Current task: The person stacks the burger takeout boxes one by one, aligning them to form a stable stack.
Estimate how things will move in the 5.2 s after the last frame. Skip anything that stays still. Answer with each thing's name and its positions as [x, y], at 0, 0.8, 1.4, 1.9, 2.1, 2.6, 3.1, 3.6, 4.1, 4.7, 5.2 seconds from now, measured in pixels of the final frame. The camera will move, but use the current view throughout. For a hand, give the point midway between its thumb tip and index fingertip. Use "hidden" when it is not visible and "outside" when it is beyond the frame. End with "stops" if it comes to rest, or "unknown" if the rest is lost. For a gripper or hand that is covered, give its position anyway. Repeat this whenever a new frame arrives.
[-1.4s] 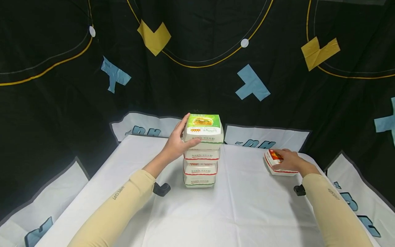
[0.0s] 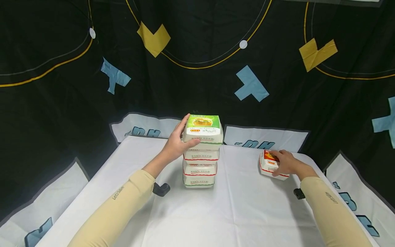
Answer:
red and white burger box: [275, 165] [274, 165] [274, 165] [273, 163] [273, 161] [272, 158] [270, 153] [267, 149] [264, 146] [261, 142] [260, 139]
right hand: [264, 163] [264, 162] [264, 161] [263, 158] [263, 157] [262, 154] [260, 150] [257, 148] [255, 145] [254, 142] [252, 138]

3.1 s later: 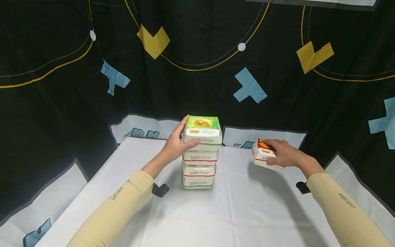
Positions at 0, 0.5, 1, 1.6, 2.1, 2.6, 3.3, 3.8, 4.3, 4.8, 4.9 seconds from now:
red and white burger box: [268, 154] [265, 150] [262, 147] [260, 143] [258, 140] [255, 135] [248, 125] [244, 120] [240, 118] [233, 116] [231, 115]
right hand: [259, 151] [256, 149] [254, 146] [252, 143] [251, 140] [248, 135] [241, 124] [238, 120] [233, 118] [226, 114] [225, 113]

